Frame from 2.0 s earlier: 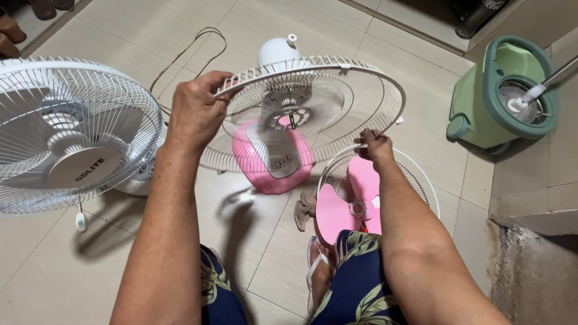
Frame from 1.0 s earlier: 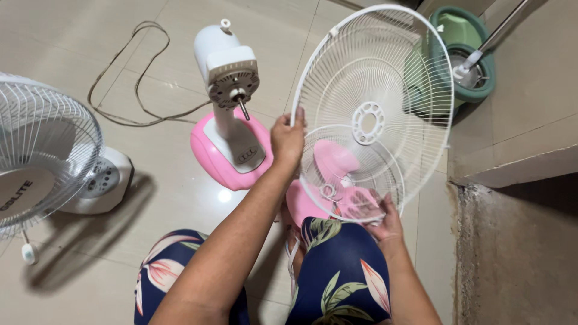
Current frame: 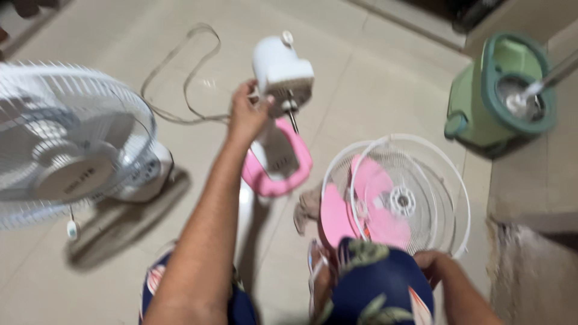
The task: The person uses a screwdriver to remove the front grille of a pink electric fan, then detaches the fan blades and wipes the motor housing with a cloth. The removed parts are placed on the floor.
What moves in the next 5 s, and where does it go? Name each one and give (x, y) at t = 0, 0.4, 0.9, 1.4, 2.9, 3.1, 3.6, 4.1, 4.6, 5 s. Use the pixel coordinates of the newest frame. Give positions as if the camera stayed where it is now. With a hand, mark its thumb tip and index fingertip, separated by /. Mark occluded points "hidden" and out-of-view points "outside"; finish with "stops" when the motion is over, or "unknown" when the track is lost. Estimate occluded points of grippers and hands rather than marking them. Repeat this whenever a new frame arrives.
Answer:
fan body with white motor and pink base: (275, 110) (259, 92) (242, 88) (248, 115) (265, 132) (267, 133) (270, 138) (278, 166) (283, 139) (282, 126)
beige cleaning cloth: (308, 209) (289, 212) (276, 209) (306, 130) (307, 108) (306, 116) (346, 126) (288, 81) (259, 68) (274, 51)
left hand: (269, 98)/(255, 82) (278, 102)/(269, 85) (280, 104)/(271, 91) (292, 114)/(281, 108) (282, 131)/(282, 124) (282, 130)/(282, 123) (286, 129)/(279, 125) (286, 76)/(266, 46) (291, 103)/(297, 84) (309, 82)/(311, 80)
right hand: (399, 225)/(405, 225) (314, 216)/(307, 209) (289, 211)/(290, 207) (343, 108)/(343, 106) (312, 101)/(323, 95) (301, 118)/(310, 105) (378, 98)/(374, 79) (334, 60)/(302, 55) (307, 98)/(312, 80) (306, 97)/(317, 78)

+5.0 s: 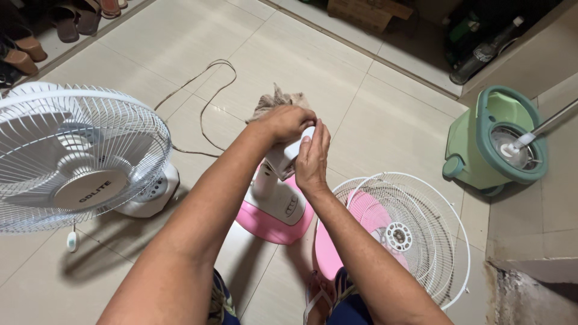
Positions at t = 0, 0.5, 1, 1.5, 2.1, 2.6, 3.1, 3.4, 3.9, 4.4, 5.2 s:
fan body with white motor and pink base: (283, 162) (279, 174) (278, 166) (275, 169) (278, 166) (280, 169) (283, 166) stops
beige cleaning cloth: (278, 104) (259, 130) (250, 117) (247, 131) (278, 194) (258, 185) (262, 179) (263, 177) (259, 186) (264, 179) (252, 203)
left hand: (312, 123)/(314, 121) (284, 150)/(287, 137) (241, 118)/(245, 113) (238, 132)/(258, 127) (268, 183)/(267, 176) (262, 171)/(264, 165) (268, 160)/(270, 158) (254, 165)/(266, 171) (257, 177)/(272, 169) (257, 172)/(272, 164) (243, 192)/(235, 200)
right hand: (308, 137)/(320, 120) (307, 135)/(314, 121) (294, 143)/(313, 123) (296, 142)/(312, 122) (299, 140)/(316, 121) (300, 140)/(315, 120) (302, 136)/(314, 115) (303, 134)/(315, 112) (301, 135)/(315, 113) (301, 135)/(315, 114) (300, 131)/(313, 110)

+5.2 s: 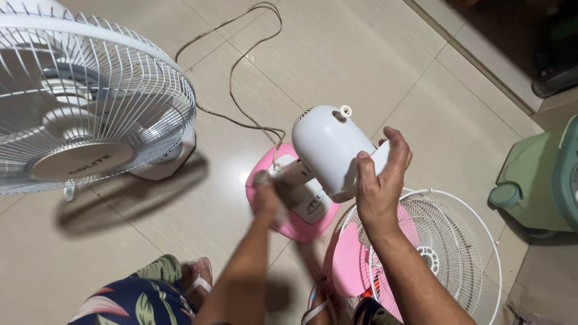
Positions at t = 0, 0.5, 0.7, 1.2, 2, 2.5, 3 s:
fan body with white motor and pink base: (322, 169) (327, 167) (329, 165) (332, 164) (308, 161) (308, 161) (314, 159)
beige cleaning cloth: (269, 191) (261, 173) (261, 168) (263, 161) (326, 225) (352, 224) (300, 217)
left hand: (262, 178)/(251, 183) (284, 186)/(264, 171) (283, 189)/(266, 168) (275, 174)/(270, 159) (336, 214)/(336, 200) (314, 183)/(297, 160) (361, 188)/(367, 136)
right hand: (363, 156)/(386, 130) (365, 155)/(389, 127) (367, 153)/(387, 126) (369, 153)/(390, 123) (394, 192)/(433, 167) (363, 239)/(385, 216) (284, 226)/(303, 212)

